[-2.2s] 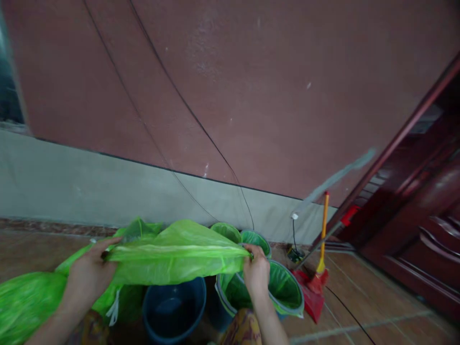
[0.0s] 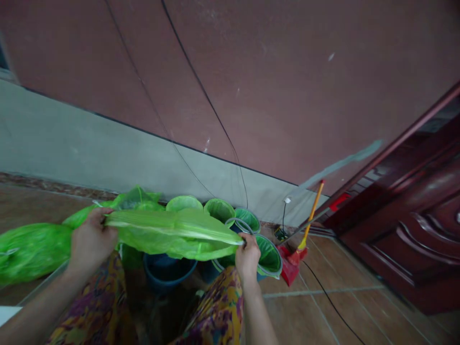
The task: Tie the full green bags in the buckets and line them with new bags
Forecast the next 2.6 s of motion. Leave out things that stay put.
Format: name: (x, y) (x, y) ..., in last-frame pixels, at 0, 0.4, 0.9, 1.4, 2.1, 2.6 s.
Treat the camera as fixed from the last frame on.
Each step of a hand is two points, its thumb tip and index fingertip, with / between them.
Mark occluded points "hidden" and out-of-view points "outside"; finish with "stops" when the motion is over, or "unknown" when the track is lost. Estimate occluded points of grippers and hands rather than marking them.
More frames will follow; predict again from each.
green plastic bin liner: (175, 235) (176, 233) (165, 243) (161, 268) (183, 228) (200, 227)
left hand: (112, 222)/(113, 215) (111, 227)/(118, 220) (118, 225)/(123, 224) unknown
right hand: (244, 245)/(238, 235) (246, 238)/(244, 238) (229, 255)/(230, 250) (228, 280)/(224, 272) (211, 232)/(204, 229) (254, 246)/(250, 227)

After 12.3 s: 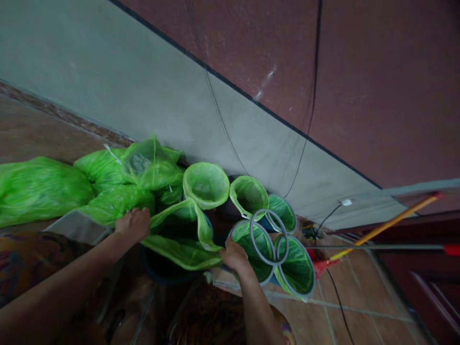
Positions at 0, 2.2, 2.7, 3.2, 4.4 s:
green plastic bin liner: (181, 237) (173, 246) (171, 250) (172, 251) (176, 254)
left hand: (144, 222)/(149, 217) (193, 259)/(198, 256) (182, 256)/(186, 255) (202, 267)/(198, 259) (178, 216)/(179, 212)
right hand: (224, 251)/(225, 242) (216, 232)/(215, 232) (219, 235)/(216, 235) (216, 233)/(213, 231) (214, 221)/(210, 219)

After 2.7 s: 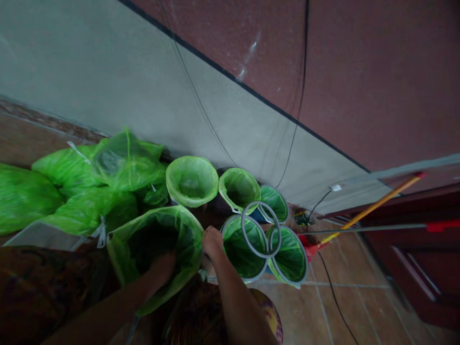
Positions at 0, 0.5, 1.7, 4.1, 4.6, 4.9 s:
left hand: (170, 261)/(175, 258) (191, 270)/(187, 262) (160, 219)/(162, 214) (144, 216)/(147, 211) (141, 219)/(143, 217) (141, 221)/(142, 219)
right hand: (208, 234)/(206, 234) (205, 232)/(202, 230) (201, 220)/(198, 218) (193, 222)/(191, 222) (193, 220)/(192, 222) (197, 215)/(194, 217)

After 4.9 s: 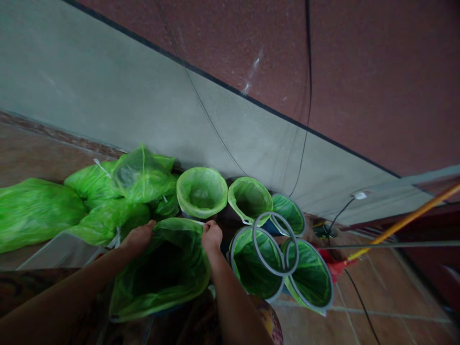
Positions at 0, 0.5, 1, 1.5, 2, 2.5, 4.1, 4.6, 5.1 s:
green plastic bin liner: (164, 270) (165, 271) (185, 273) (185, 272) (179, 273) (177, 279) (169, 272) (165, 271) (165, 273)
dark blue plastic bucket: (165, 273) (165, 273) (184, 278) (187, 274) (183, 274) (177, 281) (172, 276) (166, 275) (166, 275)
right hand: (206, 226)/(204, 228) (211, 236)/(207, 234) (216, 239)/(217, 232) (225, 234)/(222, 231) (224, 240)/(219, 236) (199, 231)/(195, 227) (218, 247)/(214, 244) (197, 232)/(197, 228) (203, 227)/(201, 232)

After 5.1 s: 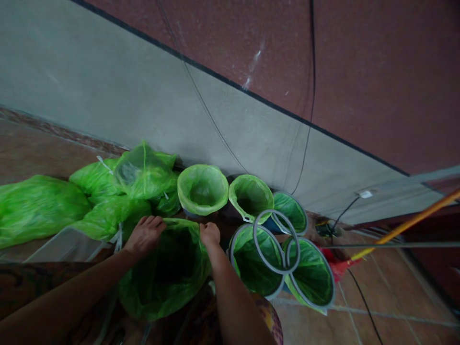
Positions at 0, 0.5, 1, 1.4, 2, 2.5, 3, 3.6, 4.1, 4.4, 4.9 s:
green plastic bin liner: (165, 268) (163, 269) (161, 270) (161, 271) (160, 270) (162, 269) (159, 267) (155, 268) (153, 268) (155, 268) (159, 268)
dark blue plastic bucket: (165, 270) (164, 271) (162, 272) (161, 273) (161, 272) (163, 270) (160, 269) (157, 270) (155, 270) (156, 270) (160, 270)
left hand: (160, 230)/(164, 230) (166, 223)/(173, 222) (165, 226)/(168, 223) (179, 216)/(181, 214) (176, 213)/(179, 214) (173, 223)/(177, 222) (148, 232)/(147, 218) (176, 222)/(179, 223) (167, 225)/(177, 214) (185, 225)/(190, 228) (163, 221)/(168, 205)
right hand: (203, 224)/(201, 229) (189, 224)/(183, 223) (192, 233)/(193, 227) (187, 227)/(188, 217) (192, 236)/(190, 239) (201, 236)/(203, 233) (209, 228)/(210, 225) (198, 239)/(196, 236) (196, 240)/(202, 235) (194, 231)/(192, 228) (202, 246)/(201, 242)

